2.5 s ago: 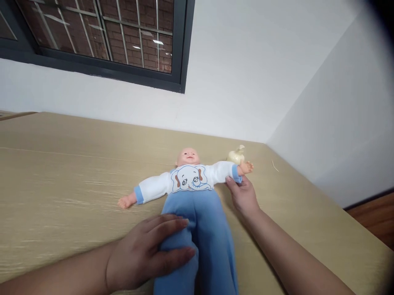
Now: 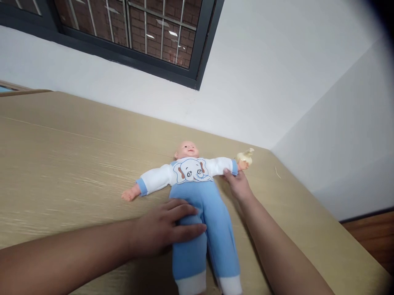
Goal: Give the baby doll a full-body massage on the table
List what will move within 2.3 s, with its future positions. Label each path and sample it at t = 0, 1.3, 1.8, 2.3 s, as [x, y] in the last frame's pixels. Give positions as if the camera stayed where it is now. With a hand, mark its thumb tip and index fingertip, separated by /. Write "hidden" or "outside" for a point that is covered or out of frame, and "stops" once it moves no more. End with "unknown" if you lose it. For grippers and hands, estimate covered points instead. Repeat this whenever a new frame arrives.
left hand: [185, 236]/[204, 230] [182, 240]/[202, 231] [181, 241]/[201, 241] [179, 232]/[200, 225]

